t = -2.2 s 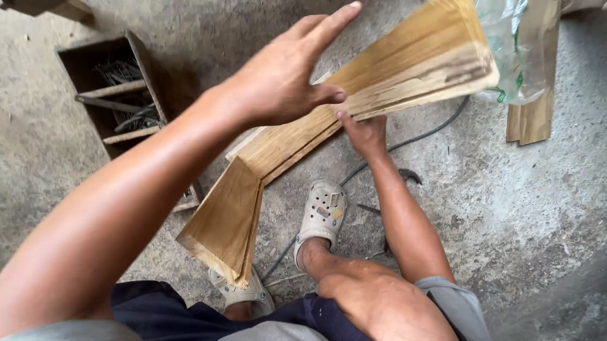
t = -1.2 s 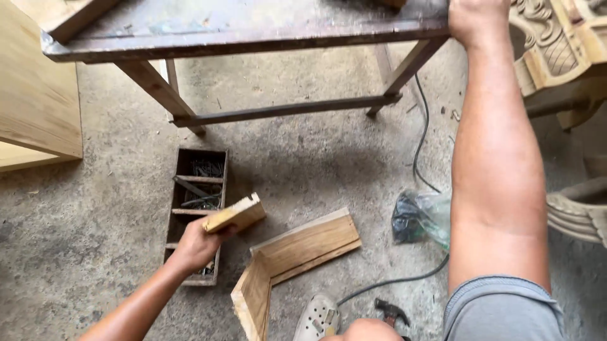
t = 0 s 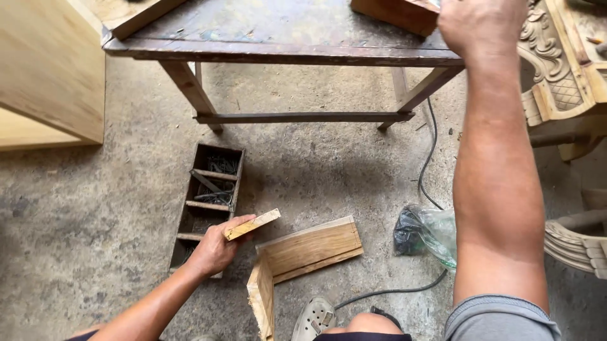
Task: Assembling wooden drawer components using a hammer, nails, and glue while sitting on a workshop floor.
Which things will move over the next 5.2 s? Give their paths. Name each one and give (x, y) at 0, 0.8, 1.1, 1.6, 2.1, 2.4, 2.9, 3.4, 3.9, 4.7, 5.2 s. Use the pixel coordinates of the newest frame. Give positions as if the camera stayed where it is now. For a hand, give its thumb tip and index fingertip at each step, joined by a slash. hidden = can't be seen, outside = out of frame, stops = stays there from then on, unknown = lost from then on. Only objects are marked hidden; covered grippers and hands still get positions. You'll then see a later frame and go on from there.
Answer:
grooved two-tone wooden plank: (252, 225) (266, 198) (311, 178) (324, 198) (327, 202) (330, 203) (326, 194) (327, 194) (330, 194) (355, 188) (332, 200)
dark-handled glue knife: hidden hidden (401, 230) (361, 224) (370, 217) (361, 226) (371, 231) (359, 220) (340, 220) (368, 239) (374, 224)
left hand: (250, 236)/(253, 217) (266, 217)/(263, 191) (306, 196)/(310, 174) (315, 214)/(328, 184) (315, 221)/(330, 187) (315, 222)/(333, 188) (319, 211)/(329, 181) (318, 211)/(331, 182) (320, 214)/(334, 181) (326, 196)/(341, 171) (316, 218)/(332, 184)
right hand: outside (446, 149)/(451, 141) (400, 242)/(407, 234) (364, 234)/(363, 227) (366, 224)/(371, 214) (362, 236)/(364, 222) (363, 239)/(363, 227) (366, 226)/(364, 221) (341, 234)/(341, 220) (376, 247)/(372, 247) (387, 232)/(385, 220)

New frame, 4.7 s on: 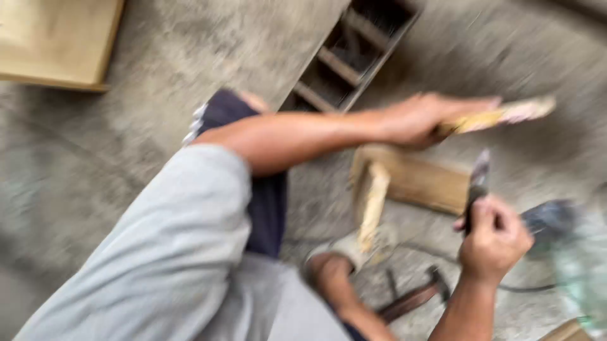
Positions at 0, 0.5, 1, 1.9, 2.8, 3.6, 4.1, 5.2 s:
grooved two-tone wooden plank: (493, 117) (452, 123) (451, 124) (453, 127) (453, 130) (454, 129) (457, 123) (461, 123)
dark-handled glue knife: (477, 188) (503, 173) (512, 168) (489, 163) (490, 168) (478, 169) (489, 168) (492, 175)
left hand: (439, 117)/(487, 86) (415, 140)/(464, 101) (414, 139)/(465, 105) (415, 141)/(470, 106) (414, 140)/(469, 110) (421, 139)/(471, 107) (421, 135)/(470, 103) (421, 135)/(471, 102)
right hand: (483, 200)/(477, 198) (518, 190)/(524, 174) (512, 181)/(518, 169) (476, 178)/(496, 164) (501, 202)/(501, 174) (483, 199)/(487, 177) (485, 187)/(495, 175) (490, 202)/(506, 180)

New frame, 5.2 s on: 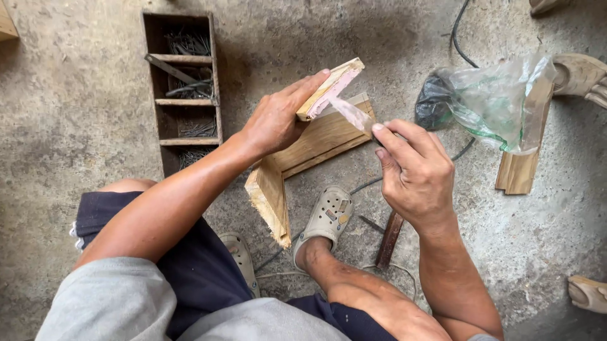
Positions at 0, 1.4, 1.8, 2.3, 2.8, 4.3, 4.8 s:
grooved two-tone wooden plank: (329, 90) (314, 103) (317, 100) (317, 98) (319, 98) (326, 96) (320, 86)
dark-handled glue knife: (368, 127) (383, 123) (368, 126) (380, 124) (361, 122) (338, 156) (357, 136)
left hand: (305, 115)/(325, 70) (304, 115)/(324, 84) (302, 115)/(323, 80) (302, 113)/(323, 78) (297, 117)/(326, 78) (308, 115)/(325, 74) (300, 109)/(322, 68)
right hand: (379, 150)/(378, 127) (394, 136)/(394, 121) (375, 138)/(374, 123) (392, 136)/(386, 122) (362, 141)/(368, 120) (352, 176)/(347, 154) (370, 151)/(366, 135)

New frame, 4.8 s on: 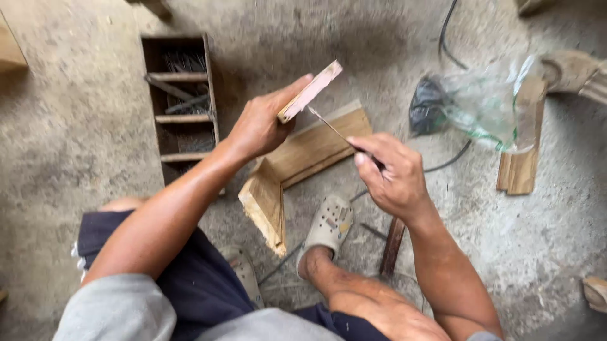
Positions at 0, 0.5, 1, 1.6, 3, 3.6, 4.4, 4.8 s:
grooved two-tone wooden plank: (309, 93) (254, 70) (247, 76) (433, 110) (405, 102) (391, 130) (390, 143) (387, 144)
left hand: (291, 115)/(310, 76) (259, 91)/(252, 71) (209, 75)/(201, 63) (296, 93)/(315, 104) (373, 107)/(382, 92) (373, 107)/(378, 94) (367, 115)/(371, 99) (367, 116)/(369, 101)

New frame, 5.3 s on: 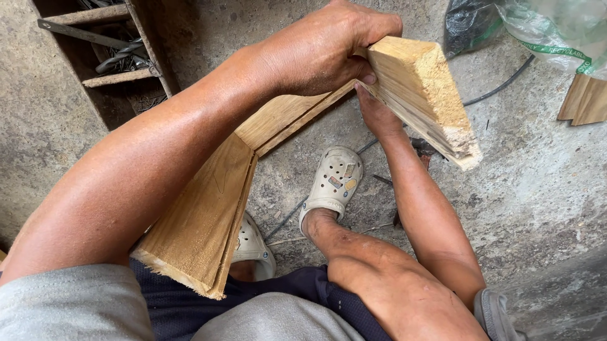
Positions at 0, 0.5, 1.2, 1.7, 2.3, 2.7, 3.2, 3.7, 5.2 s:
grooved two-tone wooden plank: (414, 95) (339, 124) (337, 124) (343, 127) (335, 124) (391, 132) (431, 82) (435, 90) (333, 114)
left hand: (377, 75)/(380, 52) (359, 100)/(379, 80) (362, 98)/(383, 72) (369, 98)/(389, 76) (361, 92)/(382, 71) (387, 67)/(397, 58) (380, 64)/(399, 42) (386, 72)/(409, 52) (370, 87)/(386, 65)
right hand: (354, 87)/(366, 72) (361, 90)/(370, 82) (357, 96)/(364, 83) (356, 97)/(364, 85) (353, 98)/(364, 88) (351, 95)/(363, 92) (357, 86)/(370, 76) (357, 85)/(369, 75) (358, 95)/(362, 88)

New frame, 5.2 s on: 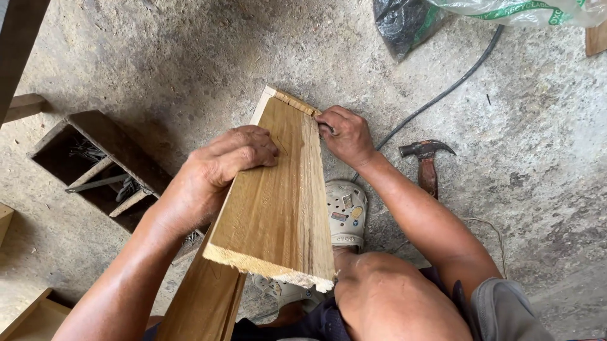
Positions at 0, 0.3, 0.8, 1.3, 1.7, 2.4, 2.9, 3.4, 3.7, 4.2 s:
grooved two-tone wooden plank: (277, 189) (273, 185) (286, 191) (288, 184) (269, 192) (256, 179) (266, 179) (270, 178) (278, 179) (280, 181)
left hand: (266, 190)/(270, 162) (266, 187)/(266, 158) (272, 176)/(266, 157) (276, 172)/(270, 154) (266, 192)/(266, 164) (255, 187)/(259, 152) (265, 184)/(264, 150) (265, 183)/(266, 150) (269, 185)/(271, 152) (269, 184)/(273, 154)
right hand: (319, 127)/(318, 120) (317, 127)/(317, 122) (385, 139)/(399, 114) (423, 178)/(451, 155) (418, 180)/(441, 159) (308, 140)/(314, 115) (312, 133)/(311, 121) (312, 128)/(313, 113) stops

